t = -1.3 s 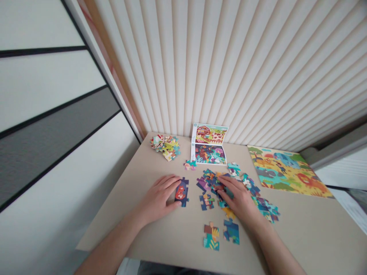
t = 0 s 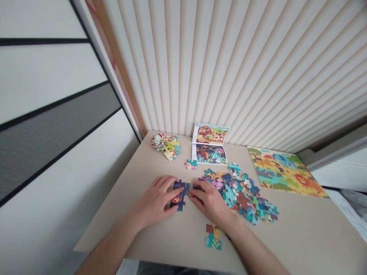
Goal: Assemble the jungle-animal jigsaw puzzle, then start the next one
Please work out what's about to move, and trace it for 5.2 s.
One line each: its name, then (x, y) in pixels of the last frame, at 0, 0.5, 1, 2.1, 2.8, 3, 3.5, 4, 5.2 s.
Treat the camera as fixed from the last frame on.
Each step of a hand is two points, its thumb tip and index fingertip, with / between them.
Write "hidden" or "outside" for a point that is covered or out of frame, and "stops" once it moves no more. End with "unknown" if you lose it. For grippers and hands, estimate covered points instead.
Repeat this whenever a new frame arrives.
left hand: (174, 204)/(184, 190) (174, 204)/(186, 190) (175, 204)/(186, 190) (175, 204)/(185, 191) (176, 198)/(186, 190) (176, 197)/(186, 189) (175, 195)/(184, 185) (167, 183)/(171, 180) (173, 189)/(181, 183)
right hand: (192, 197)/(188, 193) (196, 197)/(190, 192) (197, 196)/(190, 192) (210, 190)/(202, 185) (225, 188)/(219, 182) (229, 186)/(223, 181) (230, 186)/(225, 182) (228, 187)/(222, 183) (214, 207)/(210, 199)

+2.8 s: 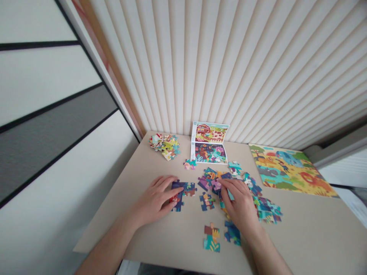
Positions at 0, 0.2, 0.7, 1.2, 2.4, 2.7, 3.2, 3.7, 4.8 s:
brown puzzle piece: (244, 200) (244, 200) (244, 200) (244, 200) (244, 200) (244, 200) (244, 200) (244, 200) (247, 193)
left hand: (174, 199)/(184, 190) (174, 198)/(184, 189) (173, 195)/(182, 186) (165, 184)/(170, 180) (170, 190)/(179, 183) (169, 187)/(175, 181) stops
right hand: (223, 188)/(217, 182) (227, 186)/(221, 181) (228, 186)/(224, 182) (226, 187)/(221, 183) (212, 207)/(209, 199) (212, 207)/(209, 201) (241, 245)/(232, 238) (251, 218)/(249, 205) (248, 204)/(258, 186)

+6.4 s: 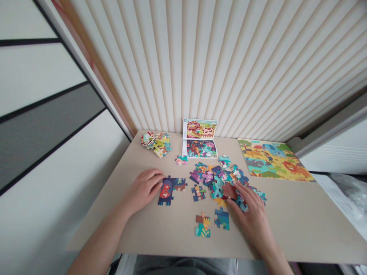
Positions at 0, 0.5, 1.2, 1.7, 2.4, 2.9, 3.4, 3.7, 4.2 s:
brown puzzle piece: (229, 190) (245, 203) (232, 222) stops
dark blue puzzle piece: hidden (246, 179) (246, 179) (246, 179) (246, 179) (246, 179) (246, 179) (244, 179) (246, 190)
right hand: (230, 201)/(234, 185) (246, 213)/(253, 198) (235, 238)/(235, 216) (251, 207)/(245, 194) (243, 199)/(239, 184) (242, 201)/(236, 184) (246, 183)/(246, 171) (240, 184)/(241, 170) (235, 190)/(236, 177)

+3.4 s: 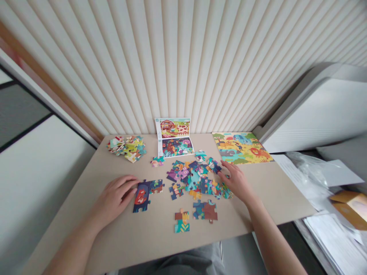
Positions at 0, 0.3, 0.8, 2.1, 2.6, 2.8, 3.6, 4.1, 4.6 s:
dark blue puzzle piece: (217, 169) (217, 170) (216, 179) (194, 178) (194, 177) (194, 177) (187, 176) stops
purple puzzle piece: (184, 173) (184, 173) (184, 173) (184, 173) (184, 173) (184, 173) (184, 173) (194, 165) (194, 165)
right hand: (220, 173)/(220, 162) (215, 174)/(216, 162) (210, 181)/(211, 169) (196, 186)/(192, 178) (198, 187)/(192, 178) (197, 187)/(193, 177) (187, 180)/(183, 170) (195, 171)/(195, 162) (186, 179)/(183, 168)

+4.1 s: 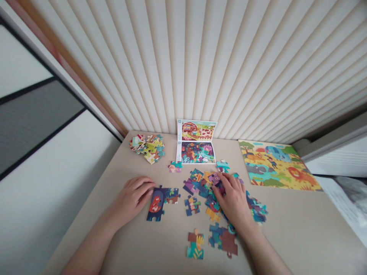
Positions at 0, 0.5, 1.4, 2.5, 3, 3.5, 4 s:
dark blue puzzle piece: (210, 199) (210, 199) (210, 199) (210, 199) (210, 199) (201, 199) (190, 202)
left hand: (150, 191)/(156, 186) (153, 191)/(160, 185) (203, 206)/(211, 197) (203, 209)/(210, 189) (194, 203)/(210, 189) (195, 199)/(203, 192) (187, 202)/(191, 191)
right hand: (215, 186)/(216, 175) (204, 194)/(202, 181) (220, 210)/(219, 194) (244, 221)/(242, 209) (231, 241)/(227, 229) (229, 239)/(225, 229) (239, 245)/(235, 239)

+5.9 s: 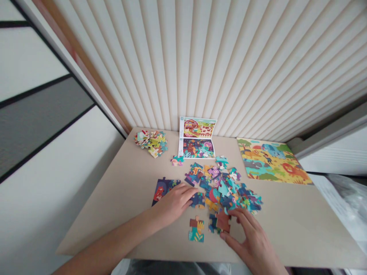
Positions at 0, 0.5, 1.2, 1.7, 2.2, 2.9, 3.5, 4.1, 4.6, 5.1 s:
brown puzzle piece: (223, 221) (212, 180) stops
dark blue puzzle piece: (197, 199) (197, 200) (195, 188) (194, 187) (197, 187) (196, 195) (197, 199) (199, 209) (211, 213) (205, 211)
left hand: (190, 201)/(201, 192) (191, 205)/(199, 194) (189, 194)/(193, 181) (185, 186)/(190, 175) (188, 192)/(194, 180) (192, 207)/(197, 183) (192, 205)/(196, 197) (193, 209)/(190, 213) (159, 207)/(167, 200) (155, 199)/(161, 186)
right hand: (225, 231)/(229, 214) (213, 186)/(217, 175) (206, 191)/(201, 182) (201, 193)/(198, 186) (205, 187)/(204, 181) (205, 188)/(202, 187) (202, 190)/(200, 188) (204, 210)/(198, 202) (219, 215)/(211, 202) (222, 212)/(216, 201)

